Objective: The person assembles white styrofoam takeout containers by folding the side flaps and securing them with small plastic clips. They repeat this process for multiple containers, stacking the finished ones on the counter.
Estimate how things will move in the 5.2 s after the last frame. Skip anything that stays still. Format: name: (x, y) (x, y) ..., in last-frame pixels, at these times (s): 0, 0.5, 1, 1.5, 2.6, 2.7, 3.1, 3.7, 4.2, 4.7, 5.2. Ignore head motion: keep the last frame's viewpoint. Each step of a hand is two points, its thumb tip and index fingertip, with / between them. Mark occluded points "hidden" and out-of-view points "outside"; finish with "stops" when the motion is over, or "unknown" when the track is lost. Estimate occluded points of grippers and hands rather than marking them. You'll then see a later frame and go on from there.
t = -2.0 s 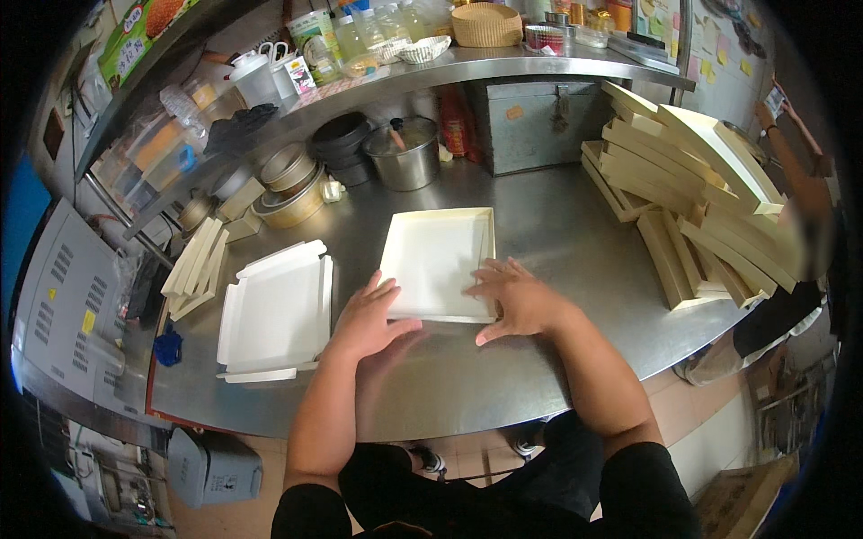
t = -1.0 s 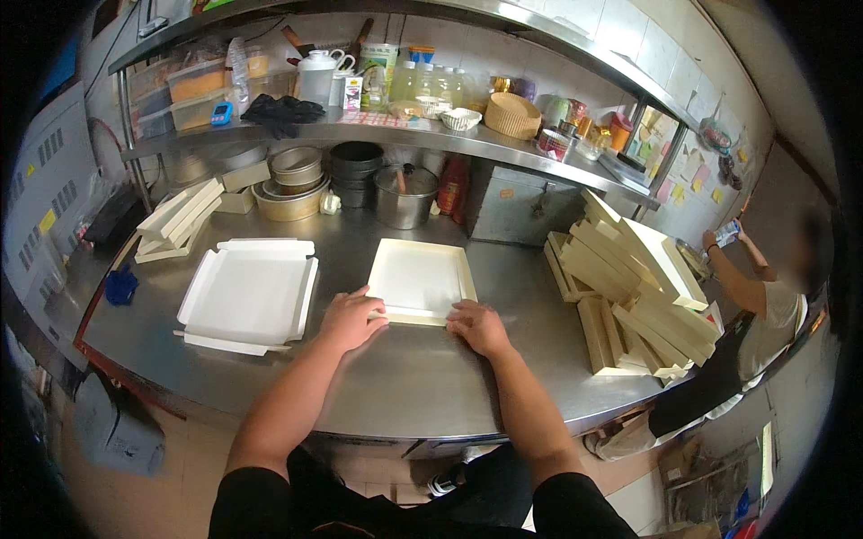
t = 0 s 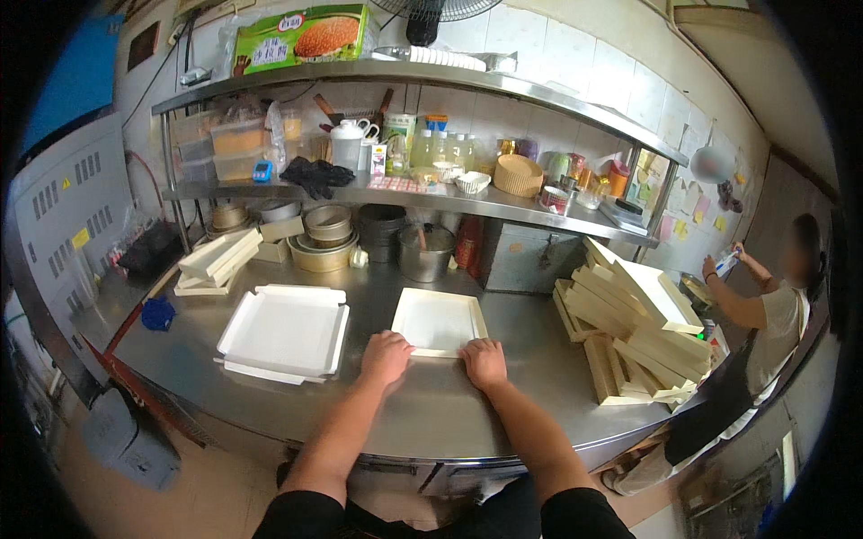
cream folded cardboard tray: (440, 323) (464, 331) (459, 332) (449, 336) (434, 344) (435, 345) (432, 346) (441, 343) (443, 346) (431, 342) (423, 336)
left hand: (412, 351)/(405, 351) (428, 369)/(432, 362) (430, 364)/(434, 362) (430, 388)/(437, 376) (425, 404)/(429, 388) (425, 399)/(429, 382) (437, 408)/(440, 391) (428, 404)/(421, 394) (435, 410)/(427, 399) (423, 385)/(424, 380) (424, 379)/(424, 374)
right hand: (460, 353)/(465, 350) (449, 367)/(447, 363) (448, 369)/(446, 364) (447, 384)/(444, 380) (451, 396)/(448, 386) (450, 397)/(447, 388) (442, 405)/(441, 395) (442, 403)/(441, 393) (444, 410)/(438, 398) (450, 392)/(451, 371) (455, 397)/(449, 374)

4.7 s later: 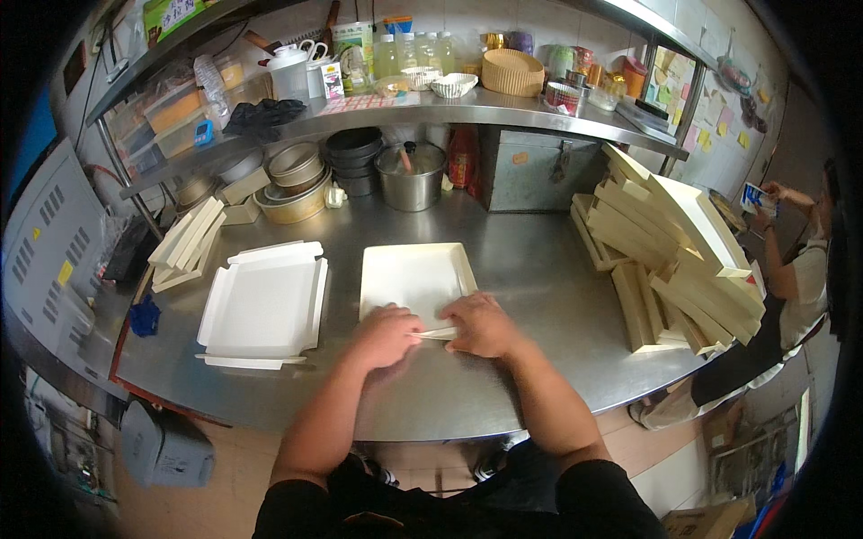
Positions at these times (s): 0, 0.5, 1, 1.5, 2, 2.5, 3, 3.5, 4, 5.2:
cream folded cardboard tray: (418, 286) (408, 280) (407, 290) (410, 281) (410, 275) (431, 282) (437, 285) (446, 280) (266, 217) (175, 230)
left hand: (416, 340)/(417, 332) (417, 333)/(416, 325) (426, 347)/(426, 341) (438, 332)/(423, 325) (427, 322)/(414, 318) (418, 354)/(417, 343) (421, 351)/(416, 336) (433, 359)/(428, 345) (251, 269)/(245, 261) (274, 333)/(274, 333)
right hand: (449, 345)/(447, 319) (455, 350)/(445, 323) (448, 360)/(432, 335) (446, 336)/(442, 314) (442, 327)/(446, 306) (440, 352)/(431, 326) (439, 360)/(435, 349) (440, 351)/(439, 340) (450, 310)/(448, 304) (440, 310)/(441, 308)

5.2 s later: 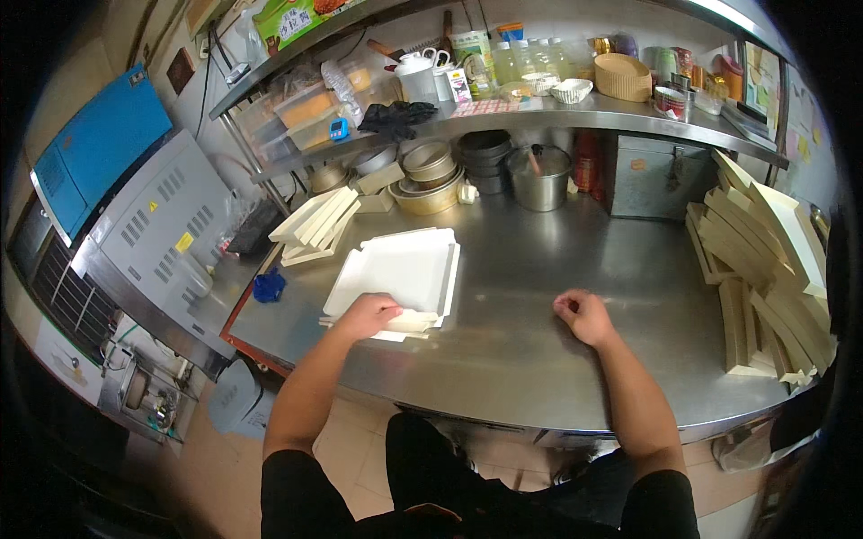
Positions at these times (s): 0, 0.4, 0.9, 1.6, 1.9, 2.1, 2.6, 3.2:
flat white cardboard tray blank: (395, 278) (514, 271) (546, 267) (546, 263) (543, 261) (537, 262) (478, 241) (398, 268)
left hand: (399, 312)/(398, 311) (555, 304)/(550, 303) (554, 329)/(561, 319) (555, 314)/(557, 311) (546, 305)/(554, 292) (540, 302)/(548, 296) (461, 256)/(479, 255) (372, 282)/(380, 278)
right hand: (557, 307)/(558, 305) (586, 282)/(586, 278) (564, 334)/(562, 312) (564, 327)/(558, 304) (566, 316)/(564, 290) (565, 309)/(562, 287) (589, 285)/(603, 255) (576, 293)/(584, 269)

